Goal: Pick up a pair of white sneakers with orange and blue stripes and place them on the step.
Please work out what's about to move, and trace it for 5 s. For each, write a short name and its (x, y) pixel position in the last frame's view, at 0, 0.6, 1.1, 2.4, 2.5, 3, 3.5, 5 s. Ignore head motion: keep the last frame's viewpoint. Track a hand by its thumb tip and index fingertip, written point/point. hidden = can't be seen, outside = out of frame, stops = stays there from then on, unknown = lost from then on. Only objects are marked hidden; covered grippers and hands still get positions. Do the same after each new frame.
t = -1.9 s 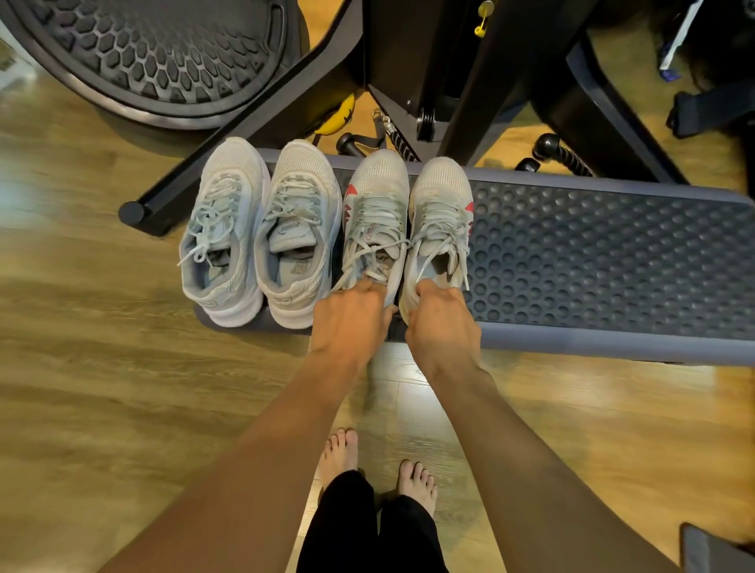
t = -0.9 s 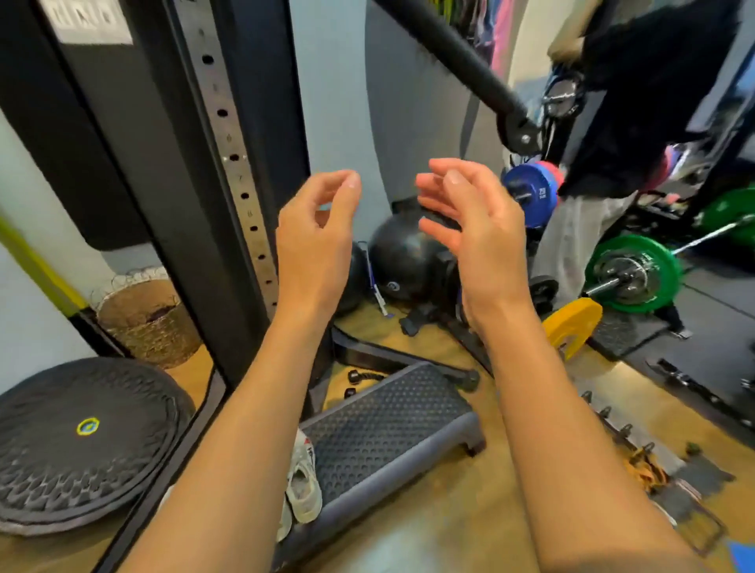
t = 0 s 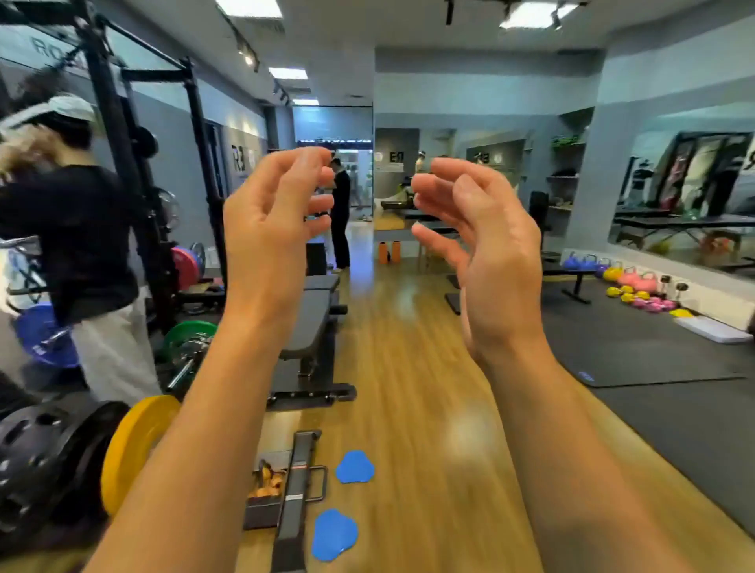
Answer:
left hand: (314, 155)/(335, 156) (662, 187)/(674, 190) outside outside outside outside outside outside
right hand: (456, 187)/(427, 171) (754, 201)/(733, 192) outside outside outside outside outside outside

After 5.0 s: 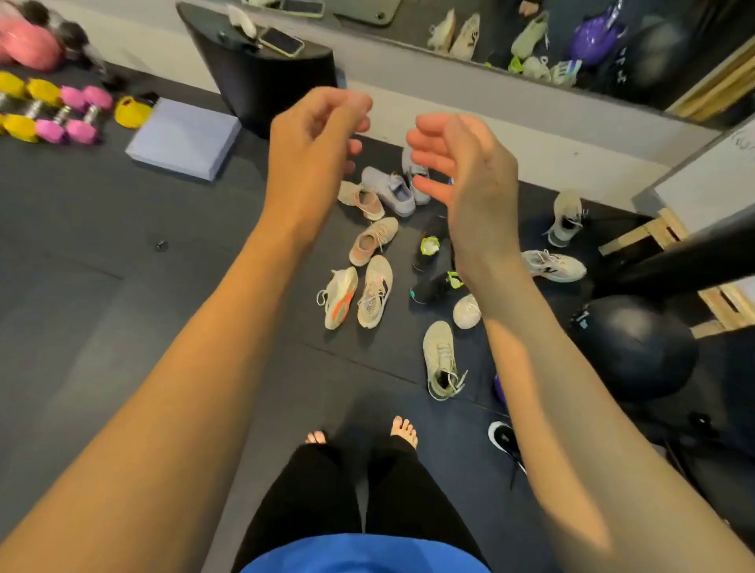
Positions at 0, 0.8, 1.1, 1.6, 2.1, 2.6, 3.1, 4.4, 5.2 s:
white sneaker with orange and blue stripes: (375, 291) (375, 291) (375, 291) (375, 291) (371, 292) (374, 274) (391, 263) (549, 270) (559, 283)
left hand: (363, 104)/(374, 111) (309, 196)/(319, 203) (337, 250)/(342, 254) (329, 269)/(337, 276) (325, 271)/(334, 277) (335, 264)/(342, 270) (370, 260)/(376, 266) (524, 236)/(524, 243) (518, 265)/(532, 262)
right hand: (444, 128)/(415, 127) (356, 208)/(343, 205) (359, 259)/(351, 258) (359, 302)/(360, 298) (362, 315)/(366, 309) (362, 292)/(367, 288) (376, 284)/(380, 279) (531, 277)/(537, 278) (541, 279)/(548, 280)

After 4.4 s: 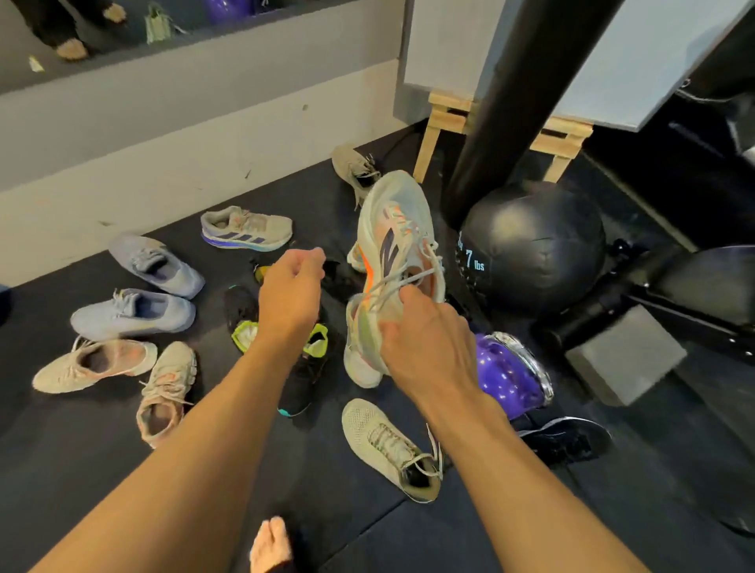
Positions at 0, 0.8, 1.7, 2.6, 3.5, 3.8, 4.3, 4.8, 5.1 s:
white sneaker with orange and blue stripes: (399, 262) (413, 243) outside hidden hidden hidden hidden hidden hidden
white sneaker with orange and blue stripes: (356, 256) (384, 232) outside hidden hidden hidden hidden hidden hidden
left hand: (317, 250)/(327, 258) (362, 263)/(371, 246) (501, 36)/(496, 25) unknown
right hand: (389, 309)/(397, 298) (397, 262)/(405, 256) (583, 65)/(600, 48) unknown

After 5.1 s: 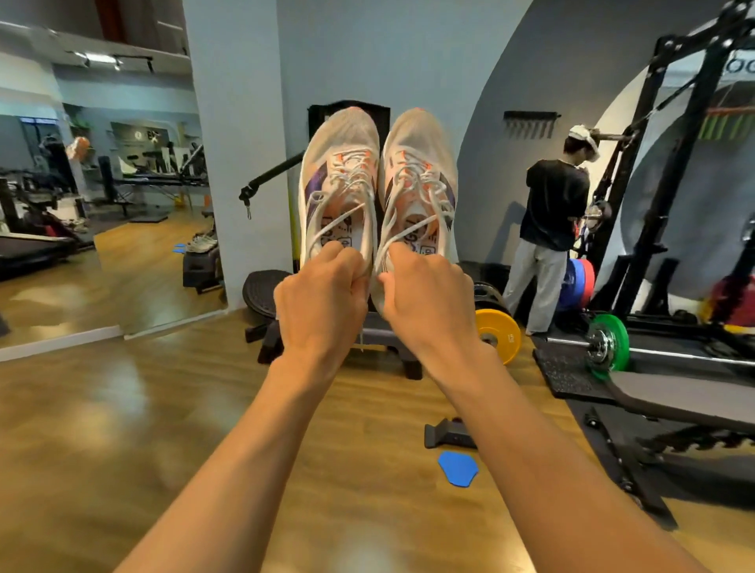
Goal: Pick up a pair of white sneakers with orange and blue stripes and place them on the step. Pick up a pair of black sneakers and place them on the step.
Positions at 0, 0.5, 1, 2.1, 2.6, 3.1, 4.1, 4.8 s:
white sneaker with orange and blue stripes: (418, 203) (391, 200) (357, 209) (352, 265) (353, 296) (353, 303) (339, 255) (339, 255)
white sneaker with orange and blue stripes: (340, 198) (363, 203) (343, 217) (342, 273) (341, 302) (342, 311) (336, 266) hidden
left hand: (359, 270)/(349, 287) (370, 234)/(365, 243) (352, 240)/(349, 242) (342, 282)/(340, 278) (340, 308)/(338, 305) (343, 315)/(342, 314) (336, 252)/(337, 256) (301, 160)/(302, 162)
right hand: (385, 273)/(393, 275) (380, 237)/(382, 236) (357, 237)/(359, 238) (349, 277)/(349, 277) (350, 306)/(350, 305) (349, 312)/(349, 312) (339, 253)/(338, 253) (309, 165)/(306, 165)

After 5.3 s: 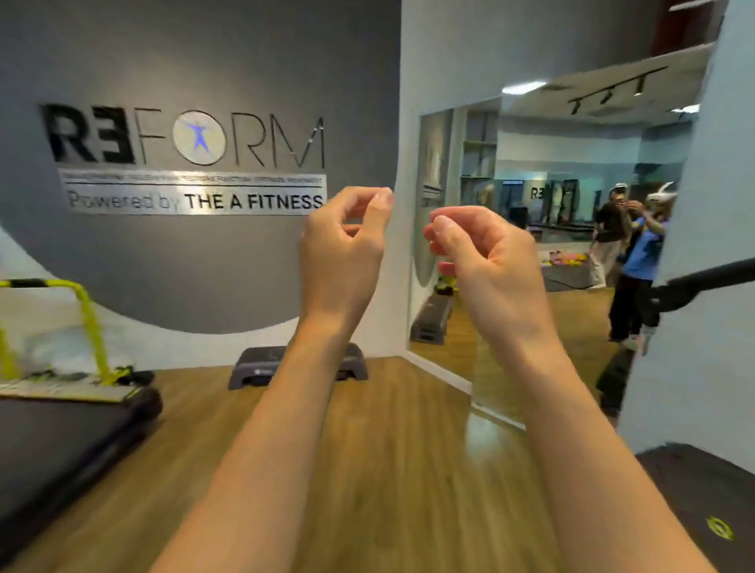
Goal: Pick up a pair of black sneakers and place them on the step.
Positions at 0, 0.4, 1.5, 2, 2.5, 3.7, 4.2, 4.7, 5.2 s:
left hand: (383, 189)/(398, 195) outside unknown
right hand: (440, 215)/(428, 214) outside unknown

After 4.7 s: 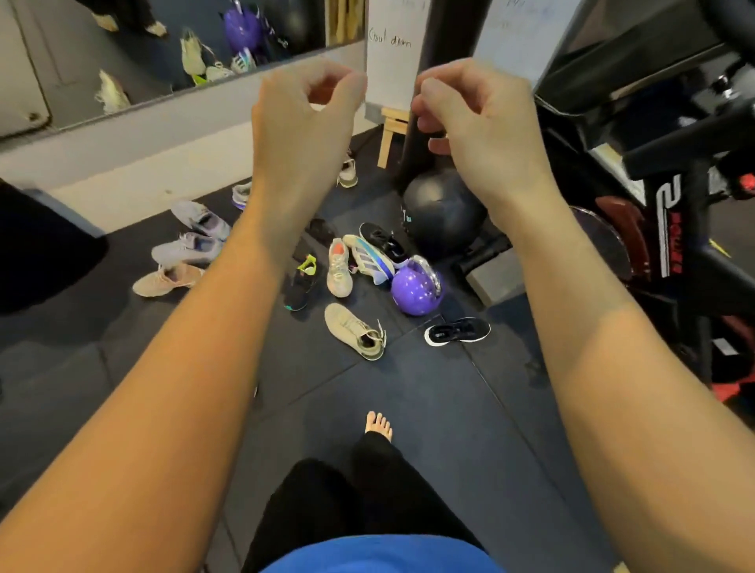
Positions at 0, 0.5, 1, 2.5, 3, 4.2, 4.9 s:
black sneaker with white sole: (458, 332) (458, 332) (458, 332) (451, 230) (362, 221) (367, 193) hidden
black sneaker with white sole: (383, 242) (383, 242) (383, 242) (383, 242) (383, 242) (394, 212) hidden
left hand: (357, 74)/(372, 87) (345, 68)/(356, 80) (463, 237)/(469, 240) (410, 259)/(411, 257) (360, 247)/(358, 245) (364, 222)/(361, 222) unknown
right hand: (429, 85)/(413, 87) (358, 88)/(352, 92) (468, 246)/(465, 242) (410, 255)/(414, 247) (385, 255)/(384, 249) (391, 227)/(394, 219) unknown

